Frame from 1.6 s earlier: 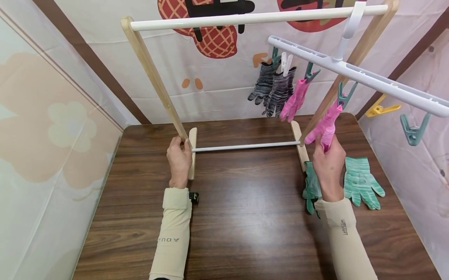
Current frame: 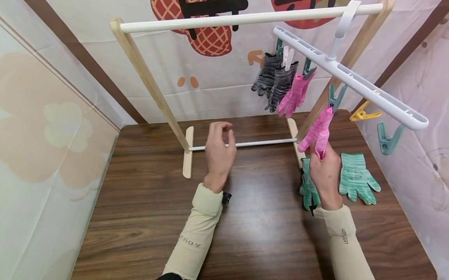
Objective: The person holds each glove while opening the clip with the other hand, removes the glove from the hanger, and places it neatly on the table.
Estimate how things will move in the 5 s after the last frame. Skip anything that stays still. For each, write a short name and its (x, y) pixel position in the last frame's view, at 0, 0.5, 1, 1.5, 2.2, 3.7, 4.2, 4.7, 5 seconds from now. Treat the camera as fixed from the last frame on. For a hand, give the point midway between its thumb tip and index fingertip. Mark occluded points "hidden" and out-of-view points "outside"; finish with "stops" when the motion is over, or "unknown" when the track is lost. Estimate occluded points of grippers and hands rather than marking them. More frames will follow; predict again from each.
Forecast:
pink knit glove: (319, 132) (319, 133) (319, 134) (319, 136) (320, 140) (314, 154) (306, 156) (303, 156) (302, 163)
left hand: (222, 128) (255, 118) (289, 112) (307, 109) (326, 106) (324, 99) (319, 99) (274, 110) (249, 115)
right hand: (304, 145) (302, 146) (301, 147) (300, 146) (301, 152) (297, 160) (291, 164) (285, 169) (283, 167)

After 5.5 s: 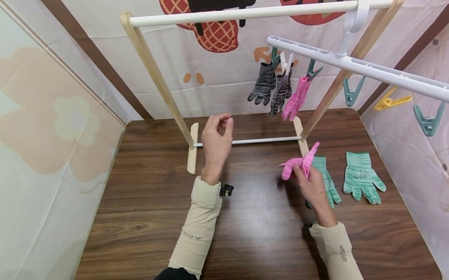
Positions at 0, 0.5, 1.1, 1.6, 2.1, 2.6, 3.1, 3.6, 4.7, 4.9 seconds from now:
pink knit glove: (300, 164) (285, 170) (274, 180) (276, 184) (276, 184) (275, 183) (277, 182) (277, 182) (281, 184) (281, 184)
left hand: (222, 118) (193, 123) (178, 126) (175, 128) (171, 126) (178, 125) (180, 129) stops
right hand: (282, 165) (275, 175) (271, 189) (283, 181) (274, 180) (268, 186) (268, 190) (269, 188) (280, 121) (282, 107)

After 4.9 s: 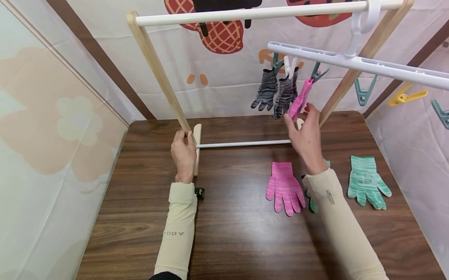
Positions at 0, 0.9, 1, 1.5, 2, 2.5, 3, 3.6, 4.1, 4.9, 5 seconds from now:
pink knit glove: (300, 100) (299, 100) (299, 102) (302, 105) (303, 106) (302, 107) (300, 109) (303, 105) (305, 99) (313, 97) (312, 97)
left hand: (183, 132) (182, 131) (182, 131) (183, 132) (180, 131) (182, 124) (249, 114) (297, 96) (301, 88) (315, 82) (315, 81)
right hand: (287, 109) (291, 102) (292, 106) (292, 114) (292, 116) (290, 117) (288, 117) (284, 117) (284, 118) (285, 128) (284, 128)

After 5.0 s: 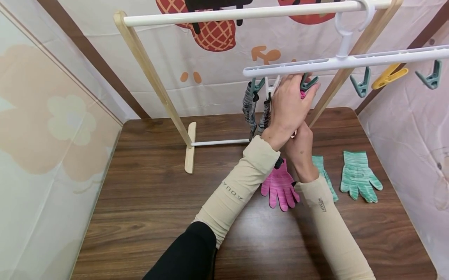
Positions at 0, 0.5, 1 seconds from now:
pink knit glove: (303, 95) (301, 95) (297, 132)
right hand: (277, 126) (278, 125) (283, 134)

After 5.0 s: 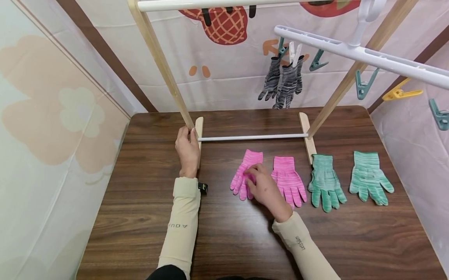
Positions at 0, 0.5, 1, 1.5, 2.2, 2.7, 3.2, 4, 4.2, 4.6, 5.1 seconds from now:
pink knit glove: (245, 173) (248, 172) (252, 174) (253, 171) (258, 191) stops
gray striped glove: (289, 86) (289, 86) (289, 86) (289, 86) (289, 86) (289, 86) (289, 86) (289, 86) (296, 100) (290, 100) (294, 106)
left hand: (186, 128) (186, 128) (186, 128) (186, 128) (192, 125) (248, 108) (262, 99) (273, 98) (269, 99) (261, 98) (273, 98)
right hand: (236, 176) (236, 178) (236, 178) (236, 179) (236, 180) (235, 180) (237, 178) (237, 177) (237, 178) (240, 180) (259, 160)

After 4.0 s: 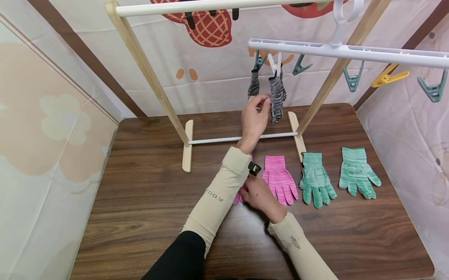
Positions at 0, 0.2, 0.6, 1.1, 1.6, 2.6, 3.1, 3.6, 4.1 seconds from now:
gray striped glove: (277, 97) (275, 98) (269, 98) (272, 102) (269, 105) (270, 111) (271, 111) stops
left hand: (260, 98) (256, 100) (249, 98) (261, 98) (258, 104) (260, 108) (261, 109) (261, 112) (261, 114)
right hand: (229, 179) (229, 180) (232, 182) (250, 161) (271, 119) (271, 85) (266, 79) stops

